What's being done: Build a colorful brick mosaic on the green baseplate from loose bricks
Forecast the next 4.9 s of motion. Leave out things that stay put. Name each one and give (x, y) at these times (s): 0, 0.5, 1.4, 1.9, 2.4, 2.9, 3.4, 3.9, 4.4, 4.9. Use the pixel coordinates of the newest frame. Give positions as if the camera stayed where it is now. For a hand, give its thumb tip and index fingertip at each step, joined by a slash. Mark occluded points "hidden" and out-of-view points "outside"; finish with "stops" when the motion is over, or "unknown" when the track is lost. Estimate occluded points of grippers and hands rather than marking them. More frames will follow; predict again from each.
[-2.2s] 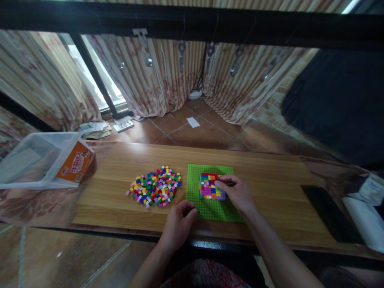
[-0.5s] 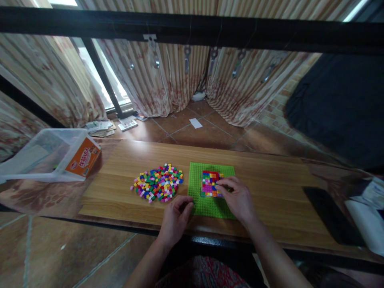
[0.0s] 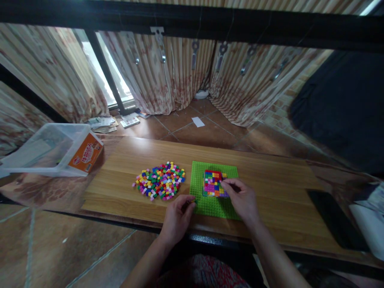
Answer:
small green brick: hidden hidden (196, 205) (195, 208) (207, 206) (230, 198) (230, 188) (221, 182) stops
right hand: (222, 183)/(221, 184) (219, 181)/(221, 184) (201, 212)/(198, 208) (198, 207)/(194, 208) (210, 206)/(206, 203) (232, 196)/(227, 188) (231, 192)/(229, 189) (221, 184)/(221, 183) stops

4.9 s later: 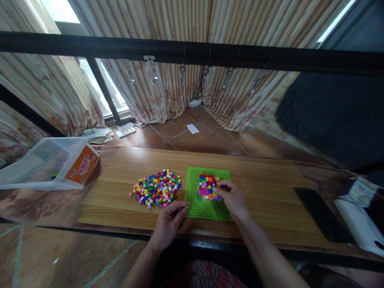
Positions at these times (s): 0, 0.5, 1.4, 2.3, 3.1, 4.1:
left hand: (188, 211)/(190, 207) (191, 207)/(190, 206) (206, 187)/(207, 189) (204, 195)/(209, 187) (205, 199)/(208, 186) (155, 206)/(156, 206)
right hand: (213, 188)/(217, 186) (226, 196)/(225, 195) (240, 203)/(235, 202) (238, 204)/(234, 203) stops

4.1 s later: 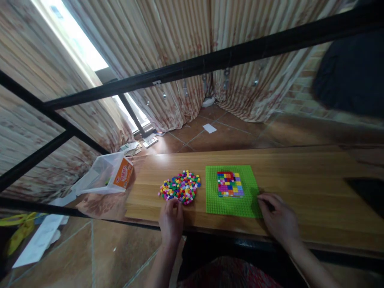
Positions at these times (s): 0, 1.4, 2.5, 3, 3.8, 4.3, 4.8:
small blue brick: hidden hidden hidden hidden hidden (199, 188) (238, 178)
left hand: (179, 202)/(180, 203) (224, 183)/(226, 176) (223, 180)/(219, 171) (214, 190)/(211, 181) (155, 190)/(156, 183) (154, 189)/(157, 186) (155, 189)/(157, 187)
right hand: (261, 200)/(257, 200) (261, 199)/(257, 199) (262, 200)/(257, 199) (260, 201)/(258, 199) (202, 192)/(198, 188) (200, 190)/(198, 191) (236, 181)/(241, 180)

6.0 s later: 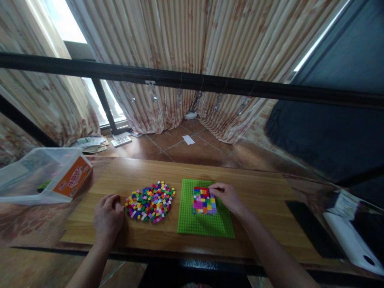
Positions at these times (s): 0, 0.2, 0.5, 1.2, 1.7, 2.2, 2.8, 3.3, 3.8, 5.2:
right hand: (210, 190)/(208, 191) (210, 190)/(206, 190) (208, 190)/(205, 191) (209, 189)/(207, 189) (162, 205)/(157, 207) (161, 204)/(157, 208) (216, 192)/(215, 191) (212, 191)/(211, 191) (211, 192)/(209, 191) (189, 217)/(185, 204)

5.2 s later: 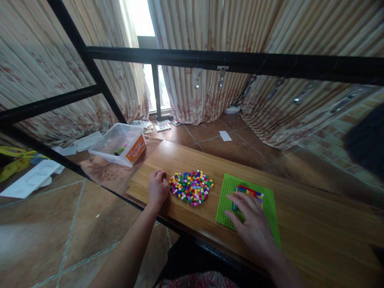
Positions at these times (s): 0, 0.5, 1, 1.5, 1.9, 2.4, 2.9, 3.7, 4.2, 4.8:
small dark green brick: hidden (202, 201) (240, 208) (258, 193) (257, 193) (258, 191) (257, 191) (254, 191) hidden hidden
right hand: (228, 211)/(226, 198) (205, 203)/(199, 204) (244, 210)/(239, 208) (262, 195)/(257, 195) (259, 195)/(257, 194) (260, 193)/(257, 190) (260, 193)/(257, 191) (257, 191)/(253, 191) (264, 194)/(263, 191) (198, 205)/(195, 205)

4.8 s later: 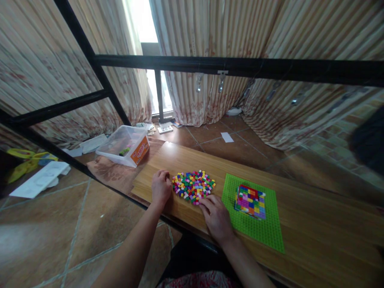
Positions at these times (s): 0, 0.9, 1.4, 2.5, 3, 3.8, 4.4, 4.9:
small purple brick: (199, 202) (261, 193) (263, 193) (259, 190) hidden hidden hidden hidden
right hand: (201, 204)/(197, 204) (265, 195)/(260, 195) (265, 195)/(263, 193) (260, 192)/(258, 191) (273, 198)/(269, 196) (200, 206)/(197, 210) (207, 211)/(203, 215) (275, 204)/(270, 202)

